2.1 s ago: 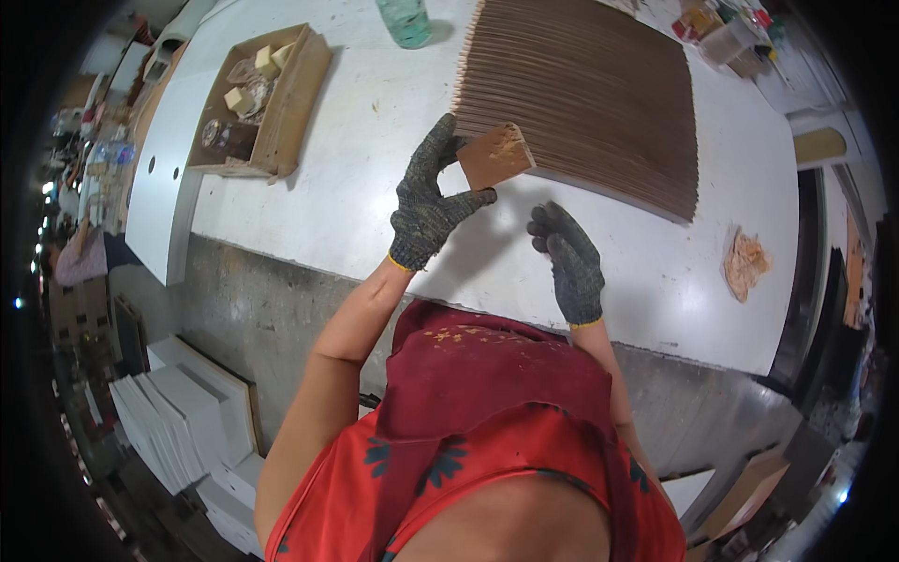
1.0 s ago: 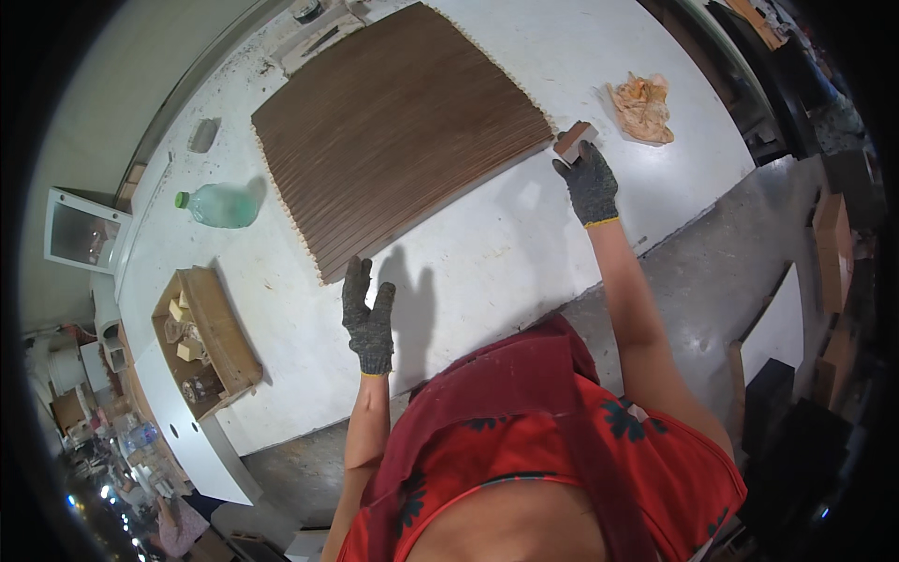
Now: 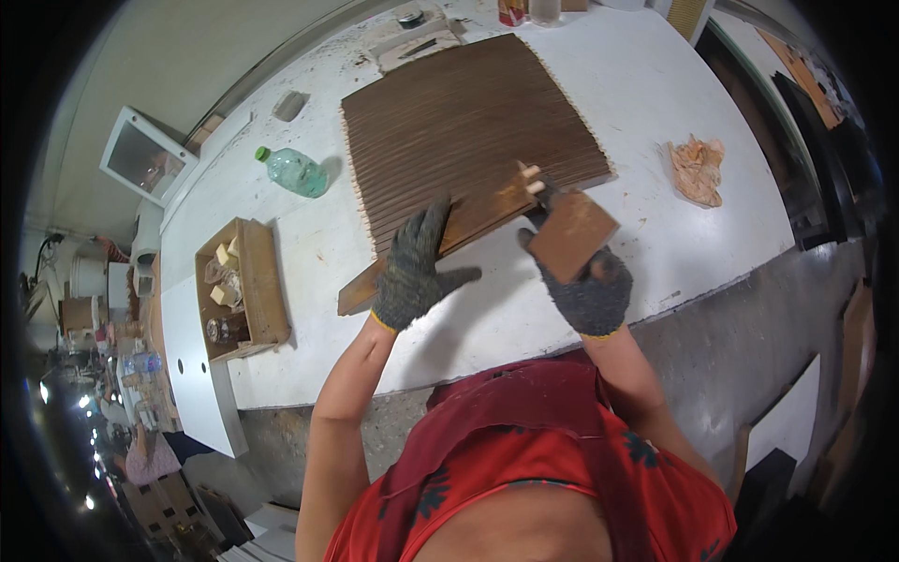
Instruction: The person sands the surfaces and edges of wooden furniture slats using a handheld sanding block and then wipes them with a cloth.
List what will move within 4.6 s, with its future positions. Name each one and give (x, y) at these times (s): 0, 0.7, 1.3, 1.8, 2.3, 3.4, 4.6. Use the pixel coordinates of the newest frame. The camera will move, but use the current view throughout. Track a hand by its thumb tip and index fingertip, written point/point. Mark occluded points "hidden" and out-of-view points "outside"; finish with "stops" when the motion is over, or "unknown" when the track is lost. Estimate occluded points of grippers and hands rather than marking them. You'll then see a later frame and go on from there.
brown and grey sanding block: (572, 236) (450, 221) (436, 186) (416, 336) (514, 208) (474, 201) (544, 148)
dark wooden slat with dowels: (452, 229) (399, 217) (383, 232) (368, 215) (341, 215) (425, 214) (381, 185)
left hand: (468, 265)/(441, 202) (408, 247)/(382, 204) (391, 260)/(366, 218) (396, 250)/(353, 199) (382, 255)/(326, 188) (425, 246)/(409, 191) (354, 200)/(376, 141)
right hand: (612, 259)/(570, 194) (436, 266)/(474, 172) (427, 227)/(442, 127) (430, 370)/(416, 266) (522, 237)/(516, 165) (462, 238)/(488, 156) (543, 187)/(554, 93)

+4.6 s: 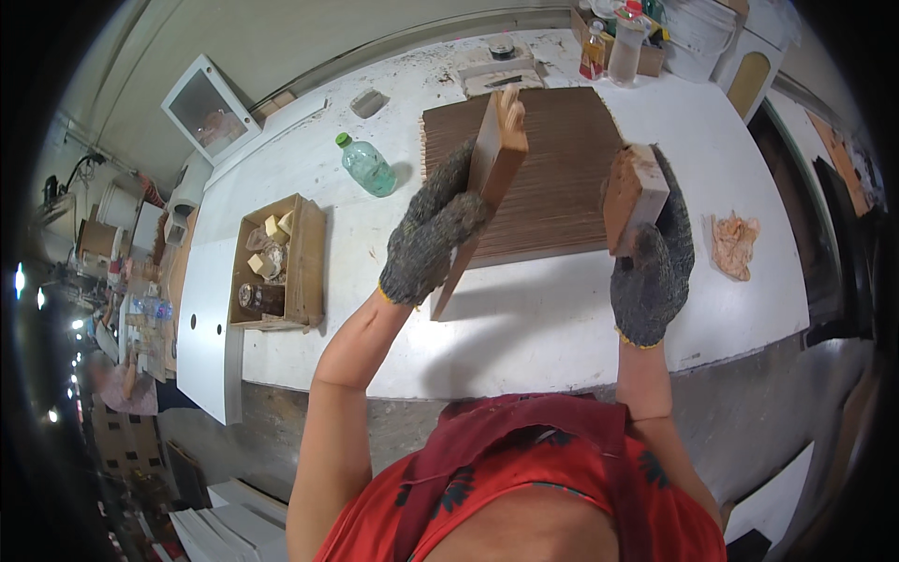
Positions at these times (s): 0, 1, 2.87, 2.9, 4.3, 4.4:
brown and grey sanding block: (635, 198) (432, 310) (508, 302) (519, 300) (528, 358) (516, 360)
dark wooden slat with dowels: (480, 197) (332, 216) (402, 195) (414, 198) (514, 267) (513, 265)
left hand: (471, 200)/(480, 157) (283, 173)/(294, 145) (410, 205)/(408, 191) (421, 215)/(422, 204) (503, 242)/(519, 240) (504, 242)/(519, 241)
right hand: (633, 227)/(646, 156) (453, 324)/(436, 295) (525, 309)/(519, 284) (536, 308)/(530, 283) (547, 386)/(539, 352) (538, 388)/(523, 358)

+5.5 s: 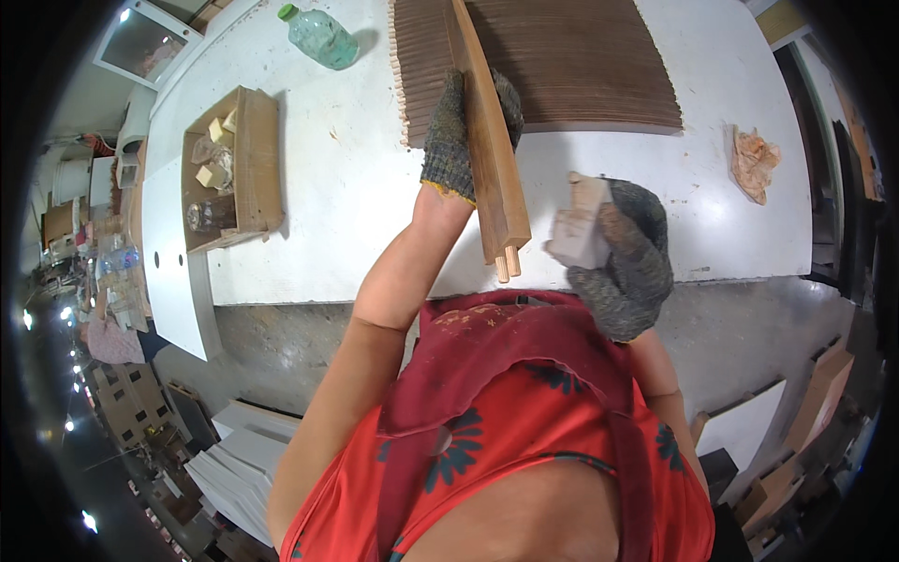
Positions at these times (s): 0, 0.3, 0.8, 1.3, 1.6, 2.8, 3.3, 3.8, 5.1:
brown and grey sanding block: (582, 222) (529, 224) (537, 255) (620, 229) stops
dark wooden slat with dowels: (485, 126) (468, 130) (459, 135) (488, 137) (484, 141) (492, 129) (490, 123) (490, 126) (490, 117)
stained peach-colored cloth: (753, 163) (753, 163) (753, 163) (753, 163) (753, 163) (466, 52) outside (442, 96) (465, 3)
left hand: (454, 74)/(482, 74) (459, 78)/(466, 85) (445, 80)/(456, 81) (479, 119)/(497, 126) (473, 154)/(482, 151) (481, 171)/(471, 151) (483, 161)/(476, 155) (487, 165)/(476, 156) (481, 159)/(472, 152)
right hand: (560, 271)/(587, 211) (518, 270)/(524, 223) (540, 277)/(538, 240) (632, 216)/(634, 199) (716, 171)/(730, 155) (485, 72)/(476, 52) outside (443, 97)/(436, 85) outside

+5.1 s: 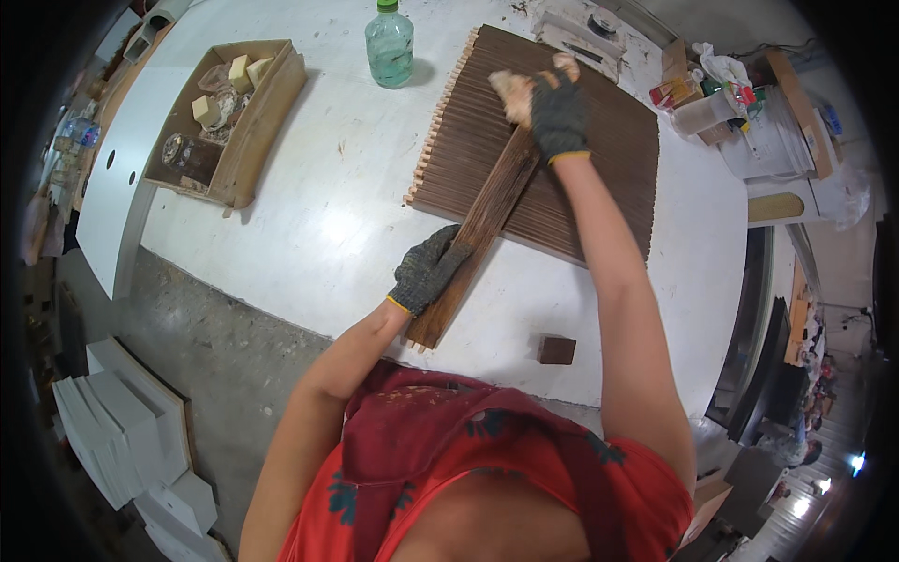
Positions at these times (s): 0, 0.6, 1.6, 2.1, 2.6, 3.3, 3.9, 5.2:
dark wooden slat with dowels: (489, 211) (480, 225) (477, 216) (472, 226) (450, 231) (446, 243) (450, 241) (443, 257)
stained peach-colored cloth: (524, 93) (483, 185) (507, 366) (393, 307) (487, 133) (378, 287) (540, 136) (463, 181)
left hand: (464, 246)/(455, 232) (457, 242)/(454, 227) (457, 217)/(474, 227) (444, 247)/(477, 248) (405, 248)/(449, 276) (382, 259)/(413, 299) (376, 273)/(412, 316) (375, 286)/(399, 325)
right hand: (534, 91)/(537, 83) (495, 193)/(499, 176) (518, 389)/(511, 374) (413, 296)/(414, 273) (509, 117)/(512, 112) (412, 284)/(398, 257) (554, 139)/(558, 125) (485, 188)/(489, 177)

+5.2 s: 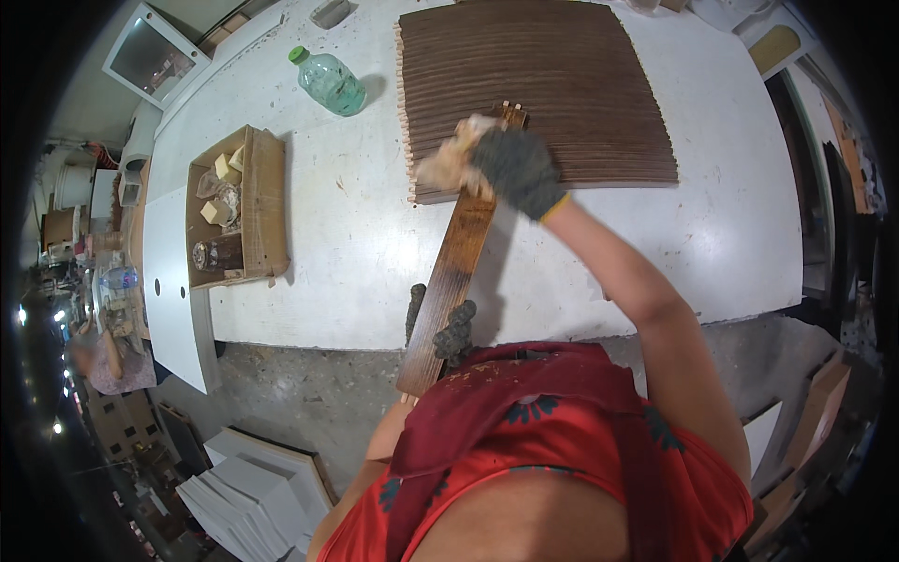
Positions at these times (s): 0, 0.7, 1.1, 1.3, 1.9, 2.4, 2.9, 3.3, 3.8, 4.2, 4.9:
dark wooden slat with dowels: (466, 236) (453, 262) (436, 264) (444, 282) (442, 245) (436, 234) (452, 254) (462, 251) (464, 254) (466, 234) (466, 252)
stained peach-colored cloth: (457, 159) (455, 203) (551, 113) (551, 145) (407, 249) (470, 116) (443, 194) (467, 162) (446, 208) (527, 108) (443, 201)
left hand: (416, 287)/(449, 314) (414, 283)/(459, 283) (399, 266)/(460, 254) (410, 260)/(470, 255) (394, 275)/(452, 269) (375, 276)/(440, 266) (423, 278)/(456, 268) (424, 271)/(466, 266) (444, 285)/(469, 274) (422, 278)/(463, 272) (434, 285)/(466, 282)
right hand: (480, 155)/(480, 144) (482, 219)/(469, 202) (561, 99)/(560, 90) (577, 144)/(571, 125) (431, 253)/(412, 209) (475, 81)/(478, 79) (466, 220)/(450, 211) (465, 204)/(470, 196) (457, 256)/(449, 245) (535, 92)/(536, 79) (468, 223)/(459, 182)

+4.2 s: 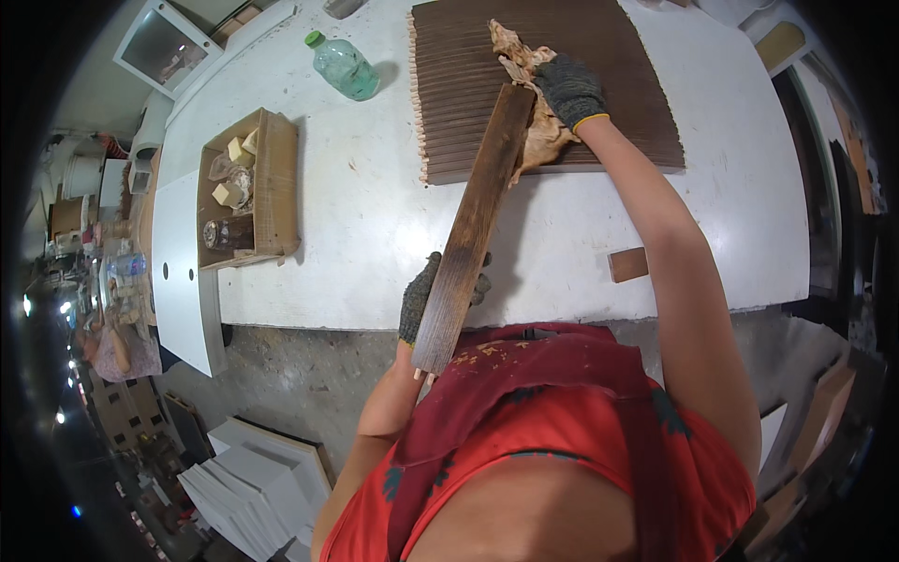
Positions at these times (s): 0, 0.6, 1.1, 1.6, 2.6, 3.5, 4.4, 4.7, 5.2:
dark wooden slat with dowels: (476, 214) (476, 233) (475, 226) (473, 238) (456, 244) (449, 244) (455, 233) (466, 229) (465, 221)
stained peach-colored cloth: (535, 96) (454, 181) (488, 88) (458, 169) (429, 227) (407, 337) (486, 104) (439, 173) (462, 118)
left hand: (432, 257)/(473, 252) (444, 265)/(476, 263) (434, 253)/(476, 250) (446, 246)/(478, 239) (420, 273)/(438, 241) (406, 337)/(429, 306) (428, 276)/(451, 232) (455, 292)/(471, 267) (460, 300)/(453, 260)
right hand: (543, 80)/(544, 67) (478, 203)/(470, 162) (541, 86)/(534, 70) (501, 196)/(488, 174) (495, 231)/(475, 218) (469, 349)/(437, 342) (535, 116)/(527, 102) (469, 207)/(447, 191) (482, 110)/(476, 92)

